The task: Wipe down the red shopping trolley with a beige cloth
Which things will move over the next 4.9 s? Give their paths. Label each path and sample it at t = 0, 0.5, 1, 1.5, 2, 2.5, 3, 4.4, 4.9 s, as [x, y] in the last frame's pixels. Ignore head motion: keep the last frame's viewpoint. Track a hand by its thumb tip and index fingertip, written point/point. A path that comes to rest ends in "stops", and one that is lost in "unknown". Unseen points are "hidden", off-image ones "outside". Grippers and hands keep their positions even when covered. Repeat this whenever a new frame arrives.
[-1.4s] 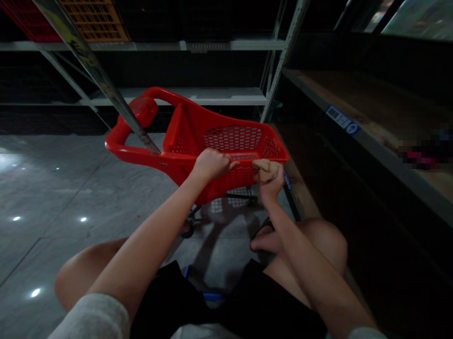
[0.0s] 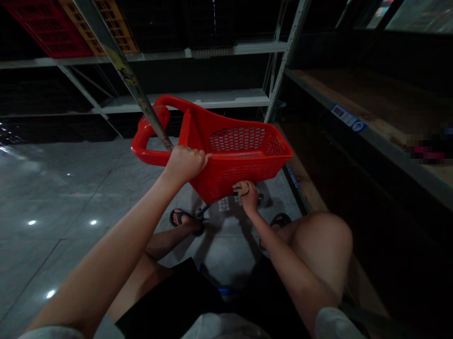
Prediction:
red shopping trolley: [216, 151] [213, 152] [213, 151] [213, 154] [212, 151] [209, 153] [213, 149] [209, 156] [215, 160]
beige cloth: [241, 188] [236, 183] [240, 166] [223, 204] [224, 171] [210, 195] [182, 167] [235, 188] [185, 159]
left hand: [208, 155]/[197, 160] [209, 154]/[202, 159] [209, 155]/[204, 160] [210, 155]/[204, 160] [209, 157]/[204, 161] [153, 137]/[158, 140] [161, 138]/[164, 150] [161, 145]/[168, 160] [167, 150]/[173, 161]
right hand: [241, 190]/[241, 184] [234, 187]/[235, 180] [233, 166]/[242, 156] [225, 205]/[223, 201] [219, 168]/[221, 160] [210, 196]/[209, 188] [177, 167]/[180, 155] [234, 185]/[231, 187] [173, 151]/[176, 136]

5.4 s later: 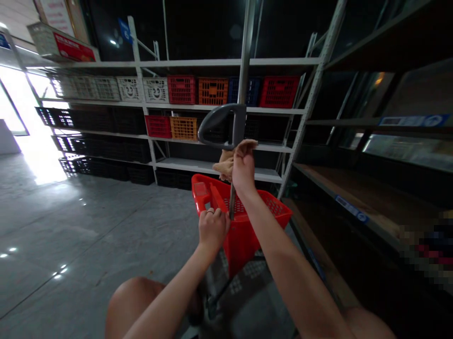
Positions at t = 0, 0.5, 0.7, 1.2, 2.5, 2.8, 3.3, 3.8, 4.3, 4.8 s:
red shopping trolley: [237, 218] [234, 216] [233, 214] [231, 210] [238, 216] [242, 216] [244, 218] [242, 209] [243, 214] [244, 214]
beige cloth: [234, 158] [254, 208] [267, 171] [267, 214] [255, 233] [254, 229] [300, 214] [251, 223] [246, 219] [254, 227]
left hand: [226, 214]/[224, 220] [220, 209]/[217, 221] [223, 210]/[219, 224] [251, 213]/[246, 224] [227, 206]/[222, 215] [234, 209]/[229, 216] [237, 209]/[232, 216] [246, 207]/[237, 198] [243, 212]/[241, 208] [249, 224]/[251, 214]
right hand: [234, 151]/[230, 145] [258, 208]/[256, 195] [277, 164]/[273, 158] [270, 205]/[266, 204] [257, 226]/[247, 216] [252, 226]/[244, 214] [298, 216]/[288, 211] [261, 219]/[253, 201] [282, 218]/[280, 228] [292, 217]/[288, 224]

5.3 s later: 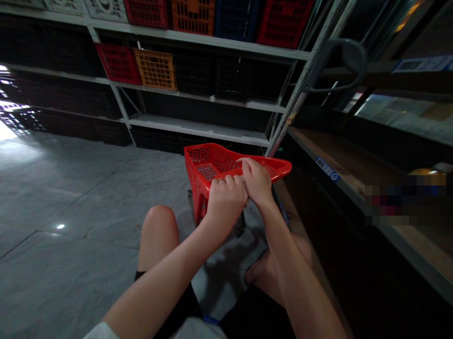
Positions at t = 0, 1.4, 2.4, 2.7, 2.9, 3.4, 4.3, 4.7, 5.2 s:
red shopping trolley: [223, 174] [226, 174] [252, 170] [257, 170] [256, 171] [247, 172] stops
beige cloth: hidden [234, 185] [264, 161] [268, 152] [271, 160] [261, 181] [236, 205] [259, 193] [241, 201]
left hand: [242, 186]/[234, 187] [235, 182]/[236, 175] [269, 164]/[272, 163] [270, 150]/[271, 151] [272, 158]/[274, 160] [268, 195]/[279, 191] [246, 217]/[249, 222] [261, 204]/[268, 204] [244, 202]/[249, 203]
right hand: [248, 163]/[238, 164] [273, 161]/[267, 161] [287, 183]/[280, 187] [301, 175]/[294, 182] [304, 173]/[295, 181] [303, 176]/[289, 181] [292, 174]/[277, 174] [276, 177]/[273, 174] [274, 177]/[271, 177]

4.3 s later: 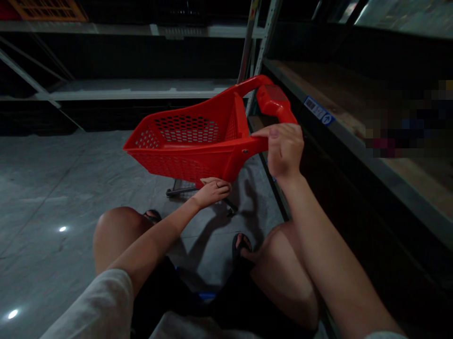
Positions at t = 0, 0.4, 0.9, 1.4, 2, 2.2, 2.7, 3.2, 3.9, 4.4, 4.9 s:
beige cloth: [211, 182] [234, 164] [214, 176] [229, 148] [199, 171] [219, 175] [201, 157] [160, 155] [215, 175] [220, 169] [210, 170]
left hand: [224, 193]/[229, 196] [237, 176]/[246, 174] [218, 178]/[225, 177] [223, 143]/[235, 131] [207, 164]/[213, 145] [222, 165]/[235, 135] [198, 155]/[203, 150] [161, 150]/[161, 147] [214, 175]/[224, 171] [218, 164]/[229, 164] [208, 165]/[218, 165]
right hand: [270, 130]/[250, 134] [249, 140]/[245, 136] [247, 139]/[244, 140] [250, 136]/[248, 141] [248, 141]/[246, 141] [247, 140]/[246, 140] [240, 150]/[238, 139] [250, 140]/[247, 133] [250, 132]/[247, 124] [229, 140]/[227, 136] [233, 137]/[231, 136]

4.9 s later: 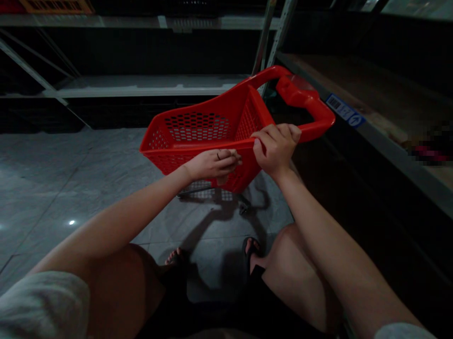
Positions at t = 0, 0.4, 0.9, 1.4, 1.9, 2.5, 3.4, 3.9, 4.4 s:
red shopping trolley: [223, 138] [224, 138] [228, 136] [239, 138] [246, 142] [247, 145] [244, 143] [240, 137] [233, 137]
beige cloth: [225, 174] [209, 196] [221, 162] [209, 158] [209, 203] [186, 210] [188, 175] [197, 178] [193, 187]
left hand: [224, 169]/[234, 169] [215, 193]/[214, 194] [217, 166]/[222, 166] [199, 163]/[208, 162] [214, 201]/[214, 201] [193, 205]/[192, 208] [182, 179]/[191, 172] [192, 180]/[198, 176] [189, 182]/[196, 181]
right hand: [255, 139]/[251, 138] [260, 136]/[255, 135] [242, 143]/[238, 142] [261, 139]/[256, 145] [235, 160]/[237, 162] [234, 163]/[233, 158] [233, 159]/[234, 162] [245, 148]/[240, 150] [241, 156]/[240, 162]

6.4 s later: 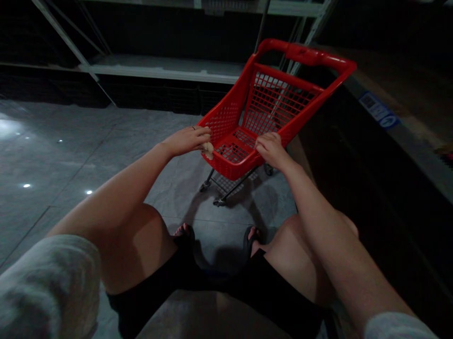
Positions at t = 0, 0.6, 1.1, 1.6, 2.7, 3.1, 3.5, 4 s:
beige cloth: [207, 148] [200, 135] [197, 144] hidden [229, 165] [248, 178] [241, 182] [220, 144]
left hand: [205, 147]/[211, 142] [197, 143]/[197, 137] [196, 149]/[196, 143] unknown
right hand: [257, 144]/[254, 150] [229, 164]/[231, 163] [230, 162]/[230, 164] [232, 160]/[231, 164] [246, 157]/[242, 157] [248, 155]/[241, 160] [259, 145]/[241, 157] [239, 156]/[242, 162]

